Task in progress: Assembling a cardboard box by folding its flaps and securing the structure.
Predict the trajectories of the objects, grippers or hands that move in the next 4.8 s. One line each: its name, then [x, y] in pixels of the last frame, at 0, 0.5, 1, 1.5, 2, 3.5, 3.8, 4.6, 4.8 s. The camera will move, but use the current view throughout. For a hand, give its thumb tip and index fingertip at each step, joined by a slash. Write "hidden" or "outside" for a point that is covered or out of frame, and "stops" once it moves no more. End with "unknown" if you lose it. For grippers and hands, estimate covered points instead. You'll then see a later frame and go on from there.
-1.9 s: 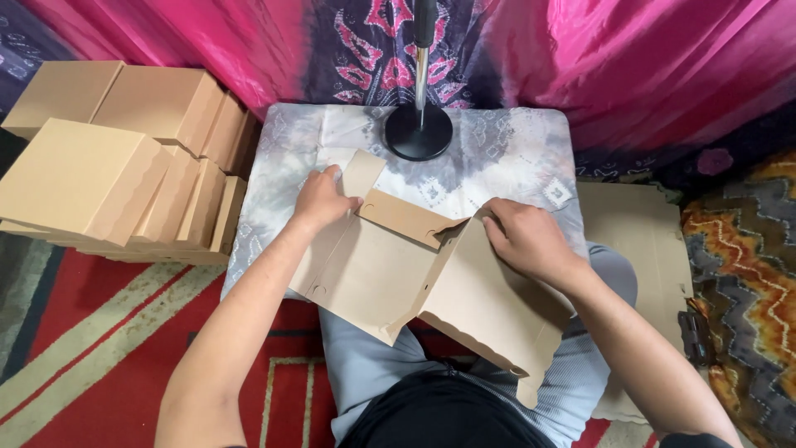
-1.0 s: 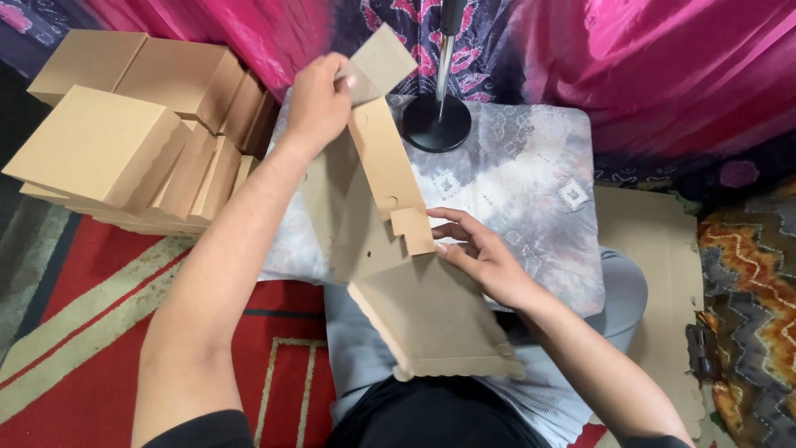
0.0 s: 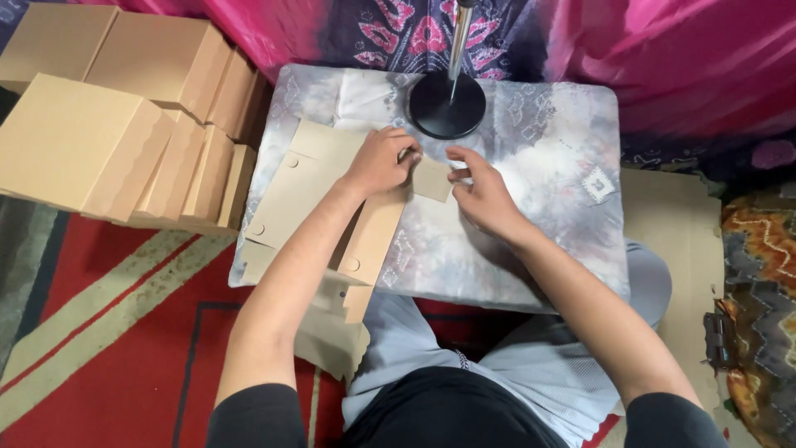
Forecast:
unfolded brown cardboard box blank: [336, 249] [336, 224] [342, 226] stops
left hand: [419, 155]/[419, 154] [418, 155]/[415, 153] [415, 159]/[413, 153] [417, 148]/[408, 131] stops
right hand: [460, 190]/[449, 150] [446, 177]/[431, 155] [429, 180]/[437, 154] [419, 187]/[412, 179] [424, 178]/[421, 172] [416, 194]/[408, 186] [414, 189]/[407, 183] [417, 187]/[411, 181] [425, 168]/[417, 159]

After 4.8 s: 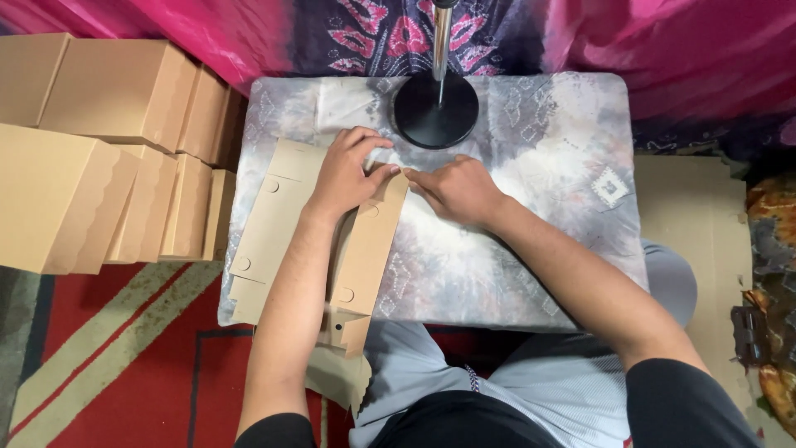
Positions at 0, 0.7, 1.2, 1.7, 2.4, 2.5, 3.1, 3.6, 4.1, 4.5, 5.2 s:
right hand: [414, 186]/[405, 175] [404, 213]/[395, 204] [411, 189]/[404, 177] [408, 206]/[400, 192] [409, 197]/[403, 184] [403, 218]/[395, 210] [402, 221]/[393, 212] [405, 205]/[406, 198] [409, 191]/[419, 192] [408, 203]/[409, 202] [406, 206]/[405, 203]

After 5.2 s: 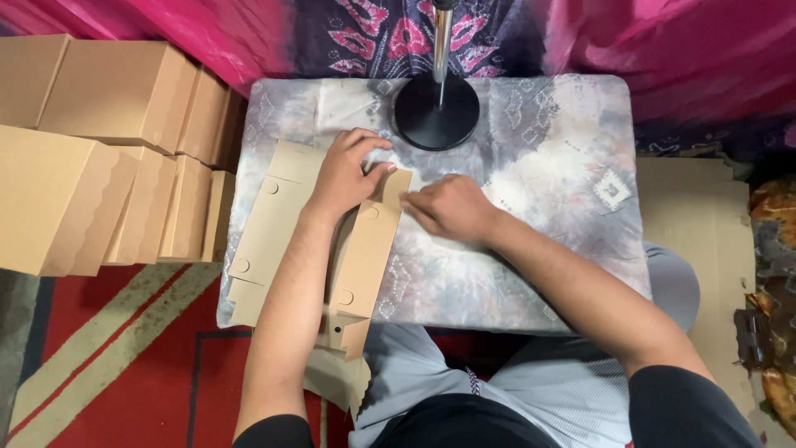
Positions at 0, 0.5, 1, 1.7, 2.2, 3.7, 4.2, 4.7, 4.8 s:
unfolded brown cardboard box blank: [333, 256] [333, 258] [334, 257] [333, 259] [331, 258] [325, 272] [344, 284] [338, 265] [336, 266]
left hand: [392, 166]/[391, 147] [391, 166]/[390, 148] [391, 166]/[391, 147] [391, 167]/[389, 149] [390, 167]/[389, 149] [398, 190]/[392, 169] [489, 262]/[491, 243] [465, 285]/[455, 249] [451, 292]/[440, 240]
right hand: [407, 207]/[406, 204] [408, 209]/[397, 200] [414, 195]/[405, 183] [415, 191]/[408, 178] [409, 201]/[400, 190] [430, 184]/[420, 175] [431, 218]/[406, 191] [443, 189]/[430, 156] [446, 187]/[434, 155]

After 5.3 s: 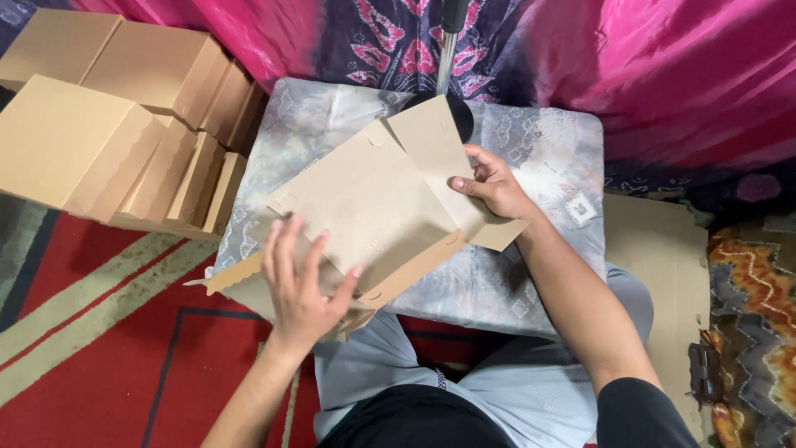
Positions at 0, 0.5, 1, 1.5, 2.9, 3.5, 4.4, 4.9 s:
unfolded brown cardboard box blank: [348, 236] [349, 241] [337, 225] [367, 216] [346, 225] [346, 225] [344, 220] [348, 219]
left hand: [361, 266]/[332, 236] [273, 218]/[269, 228] [292, 147]/[279, 163] [380, 160]/[378, 134] [469, 311]/[458, 242] [464, 309]/[458, 251] [457, 303]/[451, 274] [445, 300]/[443, 270]
right hand: [452, 182]/[448, 151] [461, 176]/[458, 140] [469, 167]/[464, 150] [466, 148]/[466, 140] [435, 167]/[432, 136] [441, 162]/[432, 141] [443, 161]/[431, 143] [462, 161]/[461, 144]

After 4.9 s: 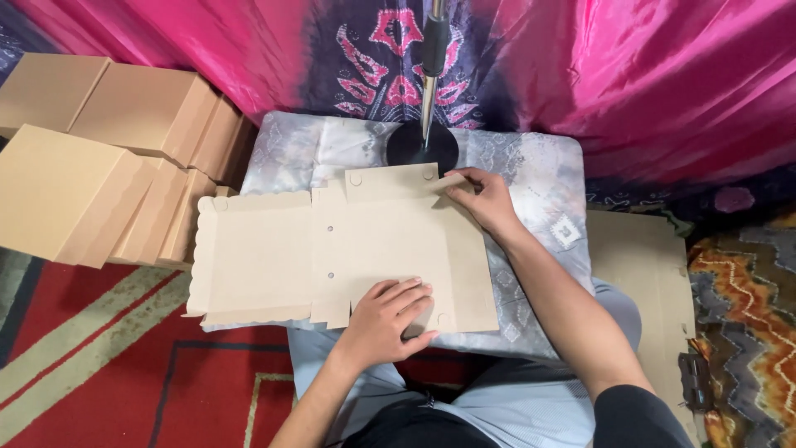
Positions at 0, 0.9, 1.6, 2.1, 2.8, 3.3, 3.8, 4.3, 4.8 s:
left hand: [437, 332]/[434, 302] [474, 344]/[466, 321] [433, 326]/[412, 292] [418, 327]/[414, 291] [444, 314]/[428, 279] [451, 290]/[442, 257] [472, 285]/[448, 242] [457, 277]/[449, 240] [451, 291]/[447, 255]
right hand: [448, 190]/[446, 173] [470, 195]/[465, 155] [438, 200]/[434, 171] [423, 216]/[420, 188] [415, 226]/[408, 199] [434, 209]/[429, 186] [438, 207]/[431, 186] [438, 206]/[431, 180] [432, 211]/[427, 187]

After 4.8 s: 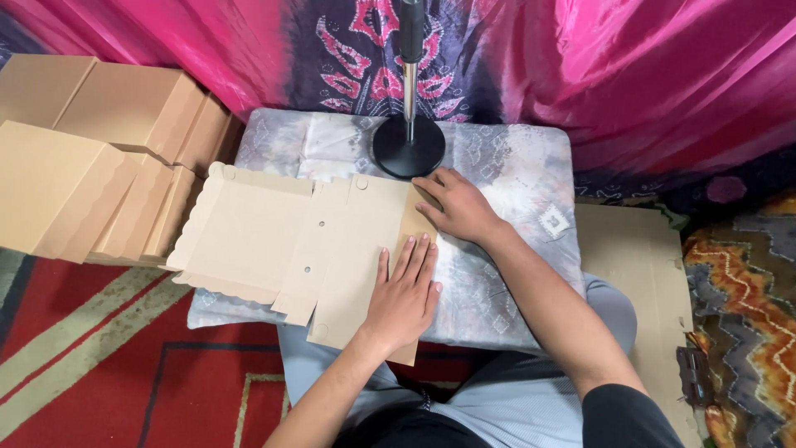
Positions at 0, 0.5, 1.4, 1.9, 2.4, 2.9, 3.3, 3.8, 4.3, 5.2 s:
left hand: [437, 284]/[434, 248] [466, 264]/[437, 221] [456, 286]/[433, 243] [443, 322]/[427, 272] [450, 309]/[431, 273] [458, 264]/[438, 231] [450, 297]/[431, 260] [439, 343]/[424, 299] [434, 269]/[432, 242] [413, 315]/[421, 281]
right hand: [419, 205]/[414, 181] [424, 194]/[419, 184] [426, 194]/[433, 190] stops

